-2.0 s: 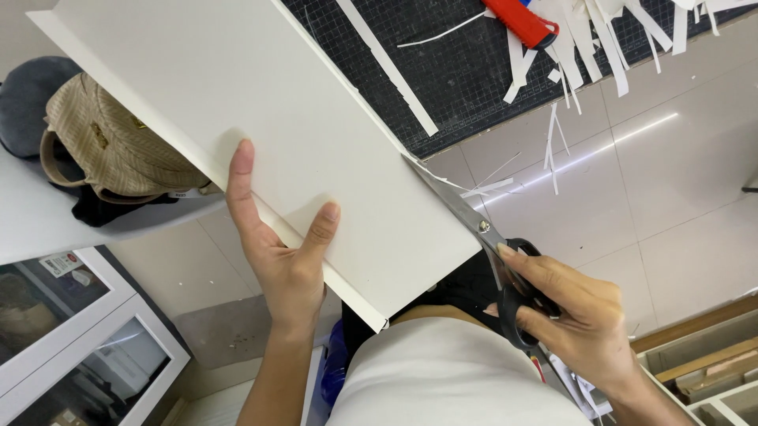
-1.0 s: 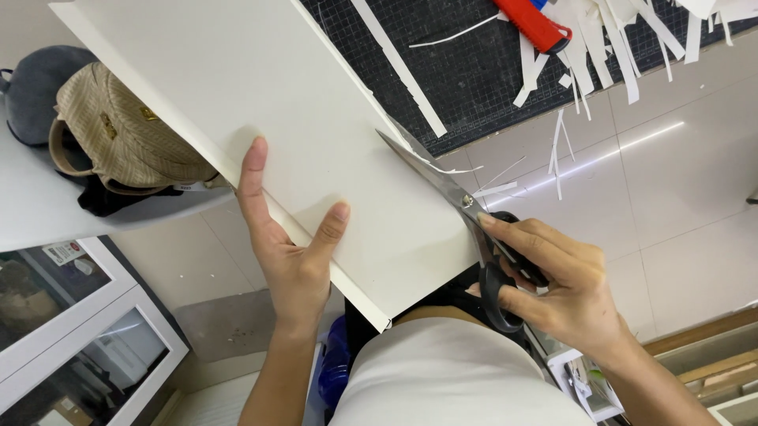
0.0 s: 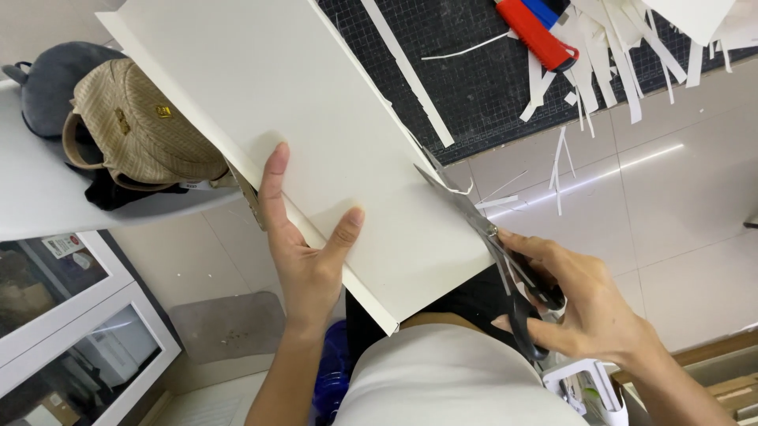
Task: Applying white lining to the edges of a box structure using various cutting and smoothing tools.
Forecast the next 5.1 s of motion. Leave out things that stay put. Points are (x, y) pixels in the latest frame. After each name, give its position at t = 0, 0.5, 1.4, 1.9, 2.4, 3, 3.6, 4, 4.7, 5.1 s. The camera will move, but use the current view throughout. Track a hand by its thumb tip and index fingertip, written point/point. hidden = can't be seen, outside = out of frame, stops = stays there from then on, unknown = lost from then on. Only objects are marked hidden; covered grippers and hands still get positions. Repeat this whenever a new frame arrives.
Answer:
white lined box: (308, 151) (306, 152) (308, 149) (308, 149) (310, 150) (308, 150) (310, 141) (312, 140) (306, 131) (305, 130)
black-handled scissors: (494, 241) (483, 224) (500, 241) (499, 241) (488, 225) (487, 221) (466, 192) (468, 188) (447, 160) (450, 160)
left hand: (355, 207)/(281, 153) (355, 207)/(282, 152) (356, 206)/(281, 152) (357, 206)/(281, 153) (357, 206)/(282, 152) (358, 205)/(285, 150) (359, 200)/(286, 145) (359, 197)/(287, 144) stops
right hand: (507, 322)/(509, 239) (493, 303)/(495, 220) (504, 314)/(519, 247) (504, 319)/(517, 253) (490, 300)/(500, 233) (490, 298)/(499, 229) (471, 269)/(479, 198) (475, 257)/(484, 197) (453, 243)/(458, 166) (467, 229)/(463, 168)

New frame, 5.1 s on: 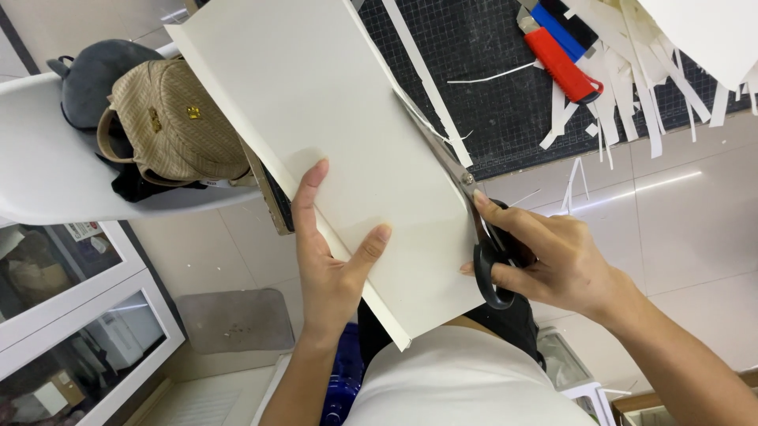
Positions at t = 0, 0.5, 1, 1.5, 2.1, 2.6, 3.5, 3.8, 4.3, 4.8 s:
white lined box: (339, 160) (353, 175) (377, 185) (376, 184) (377, 187) (378, 188) (380, 192) stops
black-handled scissors: (471, 192) (484, 218) (490, 207) (486, 204) (485, 206) (473, 176) (466, 161) (464, 146) (467, 142) (456, 113)
left hand: (383, 223)/(322, 166) (396, 250)/(338, 191) (412, 260)/(360, 201) (411, 259)/(362, 199) (412, 260)/(363, 200) (409, 260)/(363, 202) (410, 265)/(362, 206) (411, 262)/(366, 206) stops
right hand: (483, 259)/(484, 202) (489, 294)/(495, 223) (476, 284)/(493, 211) (479, 275)/(495, 214) (483, 280)/(492, 210) (457, 253)/(475, 182) (451, 231)/(464, 165) (450, 215)/(462, 153) (466, 207)/(468, 159) (430, 187)/(453, 131)

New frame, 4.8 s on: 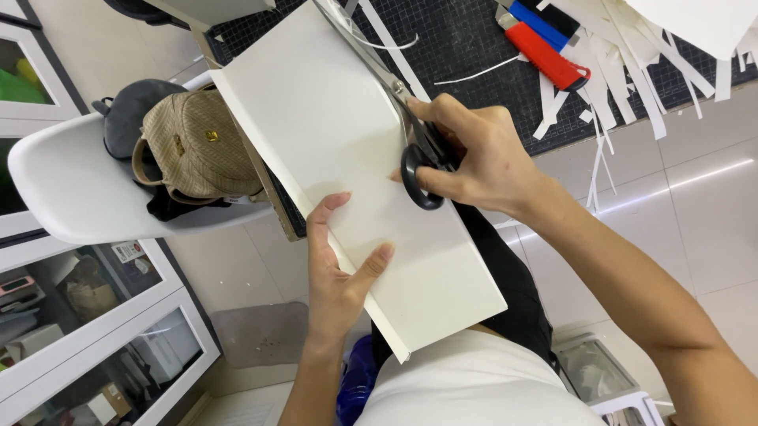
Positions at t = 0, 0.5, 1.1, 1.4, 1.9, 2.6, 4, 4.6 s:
white lined box: (354, 182) (354, 181) (357, 185) (358, 183) (334, 163) (334, 161) (311, 159) (321, 176)
black-handled scissors: (402, 97) (403, 92) (406, 92) (475, 53) (471, 106) stops
blue and black squeegee: (544, 24) (544, 24) (544, 24) (544, 24) (539, 10) outside (414, 235) (478, 301)
left hand: (387, 244)/(348, 199) (387, 245)/(347, 199) (390, 246)/(348, 201) (381, 249)/(338, 199) (347, 225)/(309, 175) (320, 130)/(203, 60) (313, 135)/(196, 73) (315, 138)/(186, 102)
right hand: (400, 172)/(415, 118) (417, 159)/(415, 107) (423, 161)/(420, 109) (473, 110)/(473, 65) (538, 31)/(555, 21) outside (422, 209)/(400, 199) (483, 290)/(467, 273)

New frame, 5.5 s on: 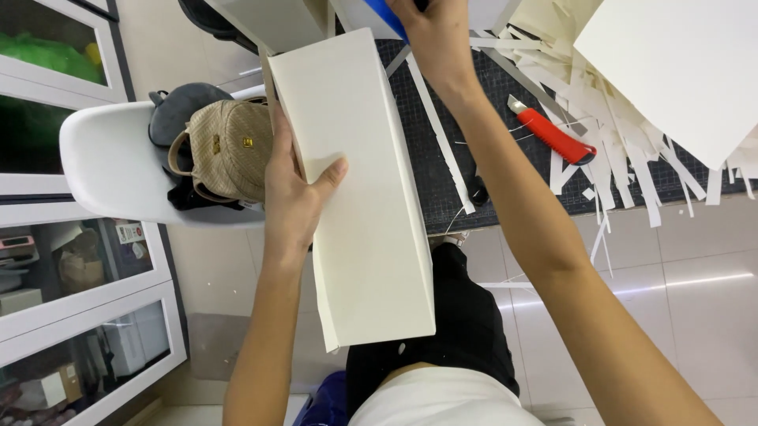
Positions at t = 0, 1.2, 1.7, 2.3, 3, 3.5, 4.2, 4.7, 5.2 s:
white lined box: (353, 192) (359, 189) (364, 199) (362, 199) (357, 186) (356, 170) (323, 217) (386, 154) (362, 174)
blue and black squeegee: (388, 14) (421, 39) (473, 273) (458, 273) (406, 100) (435, 95) (465, 91) (509, 137) (509, 137)
left hand: (347, 158)/(284, 101) (348, 154)/(289, 104) (347, 157)/(327, 127) (343, 157)/(322, 127) (342, 156)/(321, 127) (341, 144)/(321, 125) (297, 217)/(279, 167) (385, 250)/(360, 224) (367, 285)/(357, 218)
right hand: outside/(407, 11) (411, 27)/outside (456, 287)/(469, 253) (441, 289)/(463, 259) (392, 87)/(401, 57) unknown

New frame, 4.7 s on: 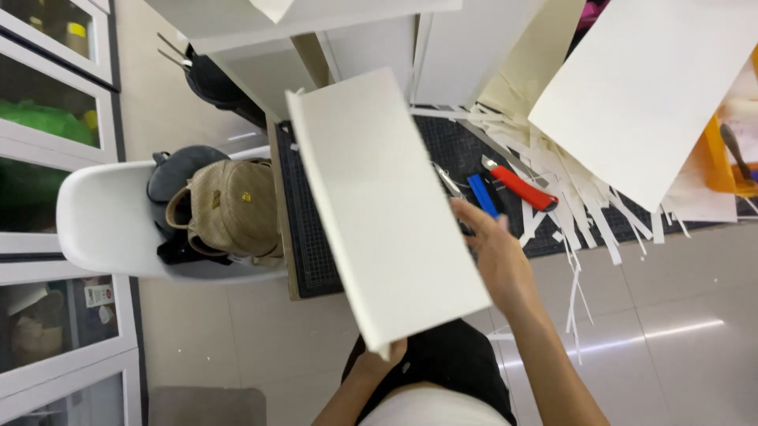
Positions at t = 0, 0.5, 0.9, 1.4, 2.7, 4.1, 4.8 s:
white lined box: (386, 211) (382, 224) (380, 233) (375, 235) (368, 222) (367, 225) (371, 240)
left hand: (388, 298)/(363, 275) (388, 321)/(372, 264) (388, 326)/(371, 282) (386, 331)/(367, 285) (380, 324)/(362, 281) (385, 320)/(364, 276) (388, 326)/(364, 279)
right hand: (495, 220)/(461, 198) (465, 317)/(459, 265) (493, 303)/(461, 272) (450, 289)/(452, 239) (423, 189)/(443, 142) (398, 113)/(398, 91) (380, 88)/(379, 123)

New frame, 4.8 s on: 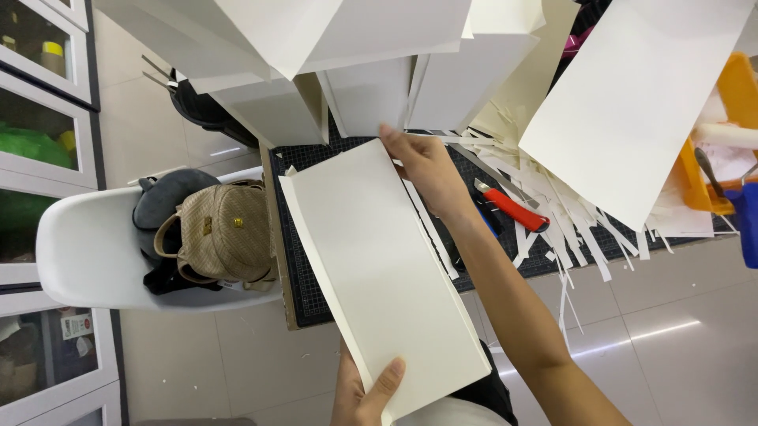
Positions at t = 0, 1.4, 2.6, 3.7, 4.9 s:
white lined box: (383, 278) (396, 274) (396, 274) (396, 274) (395, 249)
black-handled scissors: hidden (509, 250) (545, 308) (551, 371) (526, 418)
left hand: (398, 358)/(369, 308) (464, 327)/(429, 261) (458, 348)/(438, 377) (273, 344)/(274, 325) (394, 299)/(327, 250)
right hand: (383, 125)/(381, 156) (496, 308)/(525, 247) (542, 346)/(564, 300) outside/(551, 361) outside

